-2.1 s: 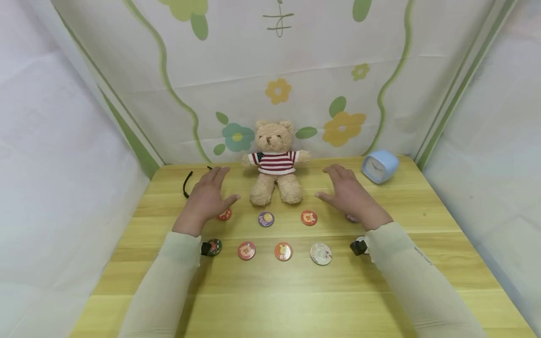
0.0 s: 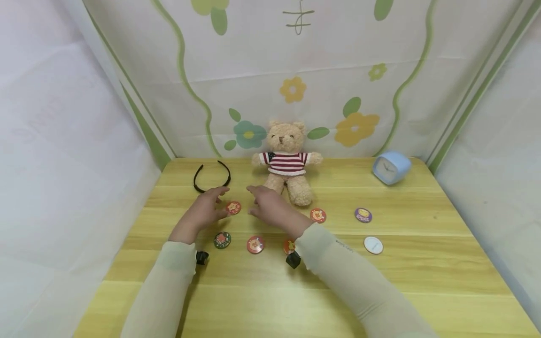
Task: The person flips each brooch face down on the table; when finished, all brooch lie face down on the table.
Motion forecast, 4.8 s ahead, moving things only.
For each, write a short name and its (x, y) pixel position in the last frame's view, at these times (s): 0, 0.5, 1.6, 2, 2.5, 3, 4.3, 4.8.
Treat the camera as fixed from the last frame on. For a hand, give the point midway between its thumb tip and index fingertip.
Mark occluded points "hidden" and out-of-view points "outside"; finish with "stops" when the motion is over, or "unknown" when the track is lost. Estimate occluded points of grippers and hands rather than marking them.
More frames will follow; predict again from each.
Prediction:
right hand: (247, 199) (240, 207) (234, 214) (233, 213) (233, 207) (235, 209) (236, 213) (239, 214)

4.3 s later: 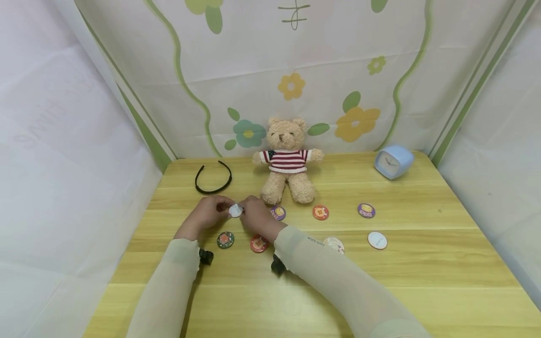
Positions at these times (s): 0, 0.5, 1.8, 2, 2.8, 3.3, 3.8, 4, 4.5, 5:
left hand: (231, 210) (235, 208) (274, 218) (275, 219) (276, 218) (275, 215) (275, 215) (273, 215) (276, 220) (274, 222)
right hand: (238, 213) (241, 214) (283, 217) (283, 218) (280, 219) (283, 215) (285, 217) (285, 218) (281, 221) (281, 222)

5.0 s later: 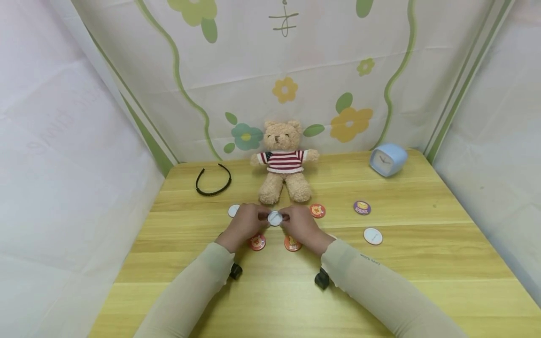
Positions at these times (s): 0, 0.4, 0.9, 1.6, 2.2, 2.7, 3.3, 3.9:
left hand: (272, 220) (270, 220) (277, 217) (305, 217) (314, 216) (314, 218) (316, 221) (316, 215)
right hand: (279, 220) (280, 220) (292, 220) (326, 211) (326, 210) (325, 214) (323, 220) (323, 213)

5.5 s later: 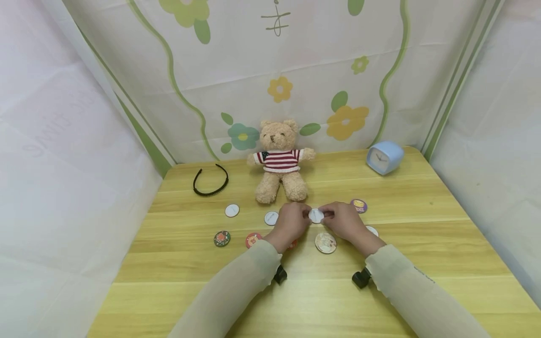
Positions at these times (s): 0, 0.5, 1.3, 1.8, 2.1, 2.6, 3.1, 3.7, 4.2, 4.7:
left hand: (313, 217) (313, 218) (322, 209) (345, 202) (351, 205) (355, 208) (359, 208) (356, 202) (353, 204) (355, 208)
right hand: (322, 217) (322, 217) (368, 204) (368, 205) (365, 207) (365, 207) (364, 206) (364, 200) (363, 205) (362, 209)

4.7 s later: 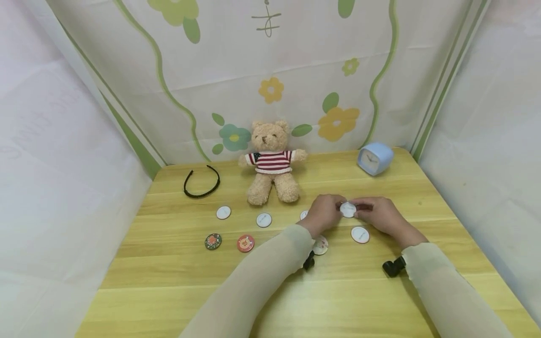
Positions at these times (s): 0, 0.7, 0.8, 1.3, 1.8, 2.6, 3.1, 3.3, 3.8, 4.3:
left hand: (346, 208) (346, 210) (346, 211) (346, 212) (345, 211) (357, 240) (358, 241) (353, 237) (319, 235) (315, 245)
right hand: (354, 209) (354, 211) (355, 211) (362, 221) (363, 236) stops

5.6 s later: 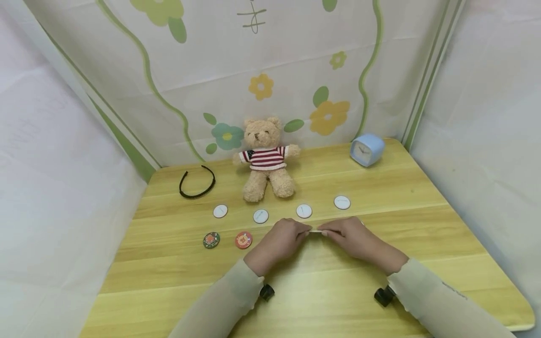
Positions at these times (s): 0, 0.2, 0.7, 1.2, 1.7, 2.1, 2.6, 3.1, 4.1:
left hand: (312, 234) (311, 232) (311, 230) (314, 237) (314, 240) (313, 240) (279, 237) (277, 241) (283, 243)
right hand: (320, 234) (321, 230) (322, 235) (321, 236) (323, 238) (323, 238) (324, 239) (320, 236) (288, 244)

